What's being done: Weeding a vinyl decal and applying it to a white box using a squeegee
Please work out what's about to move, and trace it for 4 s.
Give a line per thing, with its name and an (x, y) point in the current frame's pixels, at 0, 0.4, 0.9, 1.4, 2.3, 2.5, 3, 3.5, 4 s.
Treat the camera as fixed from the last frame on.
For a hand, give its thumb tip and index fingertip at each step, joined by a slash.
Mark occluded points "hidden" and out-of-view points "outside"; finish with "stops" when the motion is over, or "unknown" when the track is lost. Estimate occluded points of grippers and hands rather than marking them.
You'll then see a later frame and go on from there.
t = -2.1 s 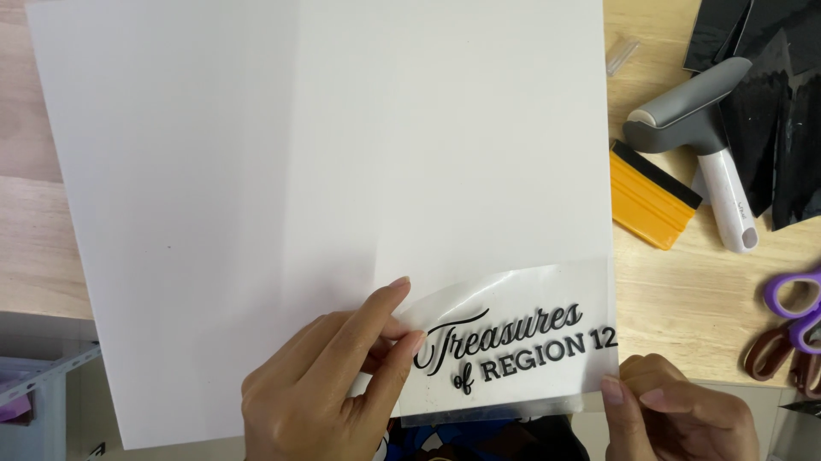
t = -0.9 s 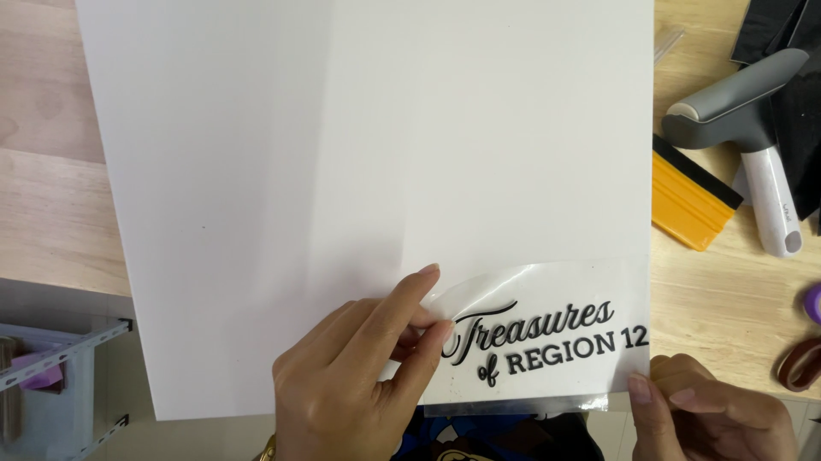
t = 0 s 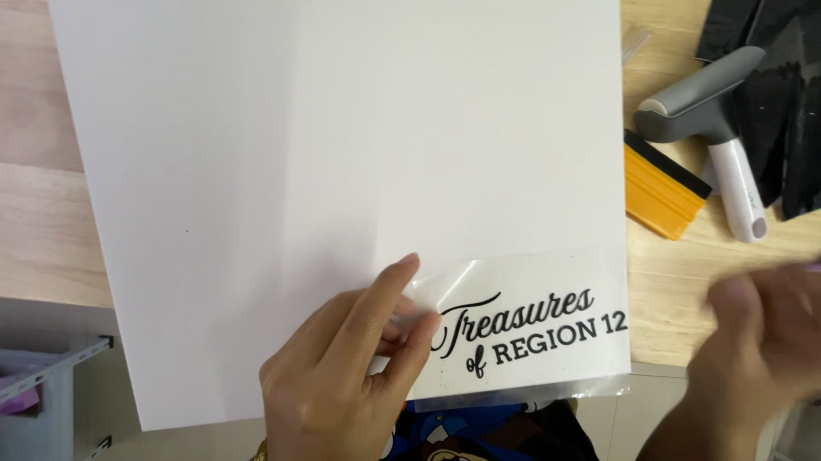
orange squeegee: (663, 184) (664, 208) (478, 355) (401, 399) (428, 352) (460, 352) (658, 255) (676, 271) (611, 309)
black vinyl lettering decal: (529, 332) (494, 325) stops
left hand: (419, 298)/(411, 270) (427, 342)/(418, 298) (431, 402)/(442, 270) (396, 333)/(433, 270) (384, 337)/(403, 249) (391, 342)/(410, 254) (417, 360)/(415, 254) (470, 383)/(414, 248) (436, 363)/(415, 256)
right hand: (718, 271)/(737, 279) (640, 229)/(678, 174) (536, 334)/(544, 255) (507, 345)/(504, 284) (498, 315)/(499, 254) (506, 326)/(524, 266) (613, 277)/(646, 205) (613, 296)/(643, 219) (587, 313)/(615, 234)

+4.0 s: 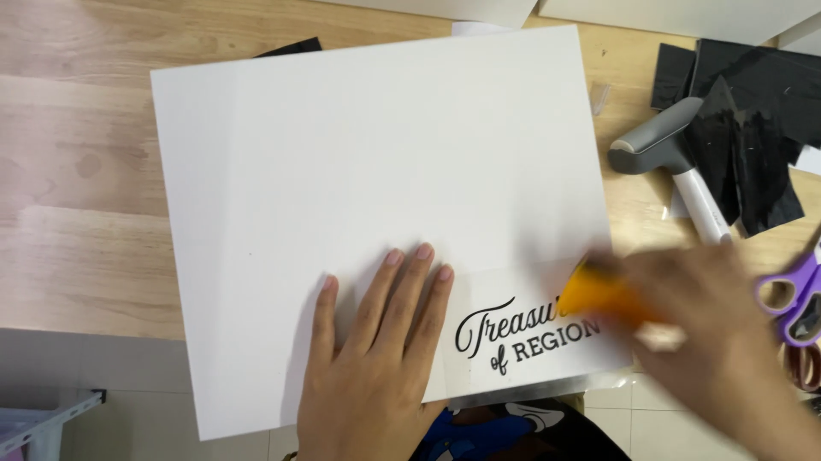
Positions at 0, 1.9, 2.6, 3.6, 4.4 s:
orange squeegee: (607, 295) (655, 264) stops
clear transfer tape: (532, 332) (549, 298) (548, 276) (570, 283) (600, 237)
left hand: (463, 366)/(445, 267) (473, 334)/(480, 339) (525, 301)/(510, 300) (437, 285)/(481, 251) (441, 285)/(480, 254)
right hand: (589, 317)/(604, 246) (639, 314)/(659, 288) (521, 310)/(531, 317) (579, 277)/(591, 303) (695, 257)/(680, 270)

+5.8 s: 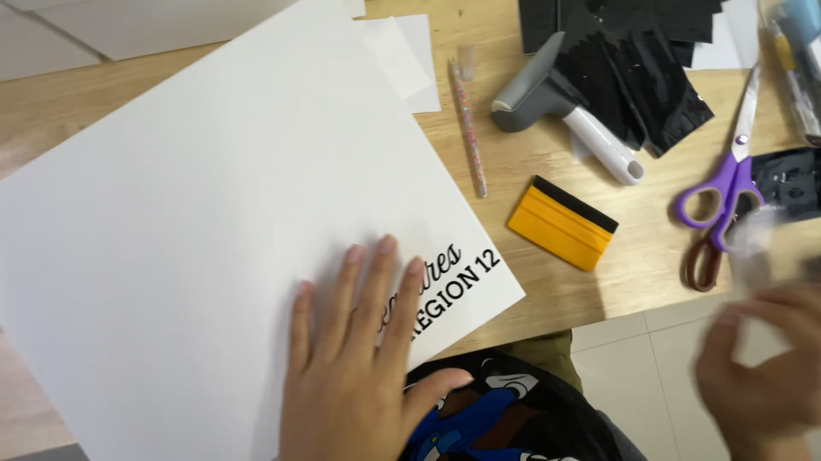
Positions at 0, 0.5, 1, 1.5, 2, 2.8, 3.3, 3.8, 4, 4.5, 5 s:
clear transfer tape: (754, 250) (630, 297) hidden hidden hidden hidden hidden hidden hidden hidden hidden
left hand: (473, 367)/(417, 264) (422, 371)/(412, 289) (408, 388)/(321, 278) (390, 369)/(317, 285) (376, 360)/(315, 288) (323, 355)/(312, 295) (315, 356)/(304, 296) (311, 356)/(300, 300) (315, 358)/(295, 297) (295, 358)/(292, 300) (290, 357)/(291, 301)
right hand: (710, 293)/(723, 296) (582, 340)/(604, 312) (506, 350)/(510, 343) (395, 340)/(391, 334) (397, 339)/(393, 338) (407, 347)/(405, 336) (399, 345)/(398, 331) (402, 344)/(399, 334) (406, 343)/(402, 332) (416, 348)/(405, 334) (421, 339)/(416, 328)

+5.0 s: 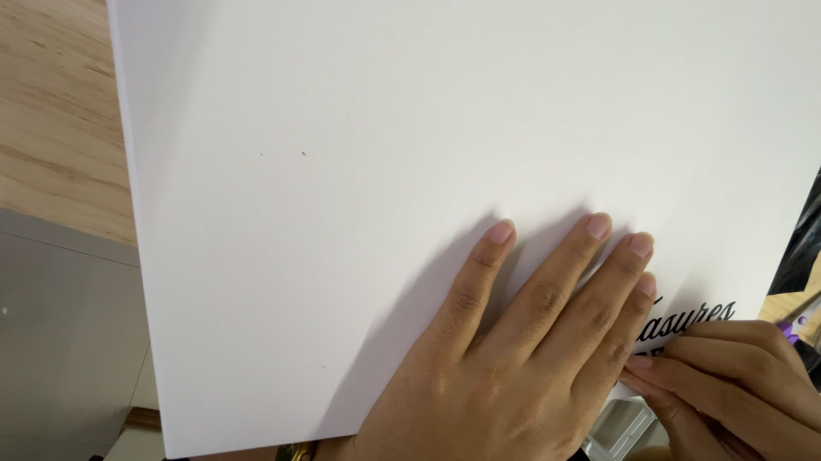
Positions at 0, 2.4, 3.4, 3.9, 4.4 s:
right hand: (621, 368)/(635, 358) outside unknown

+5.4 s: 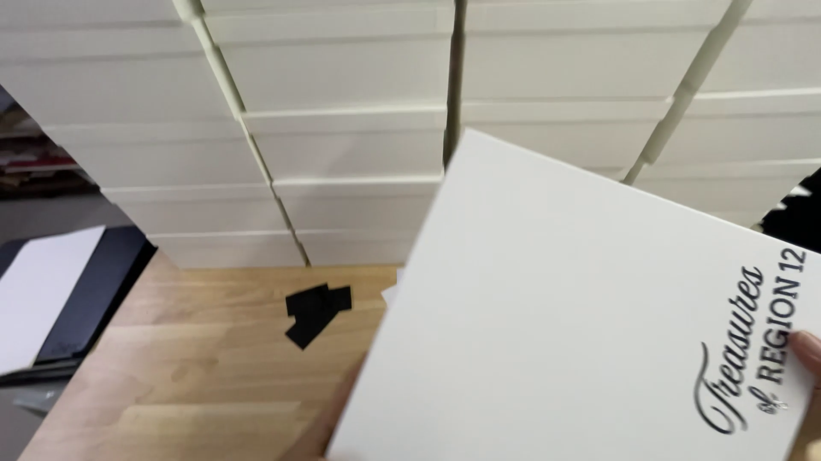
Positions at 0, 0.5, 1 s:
white box: (469, 283) (609, 157) outside

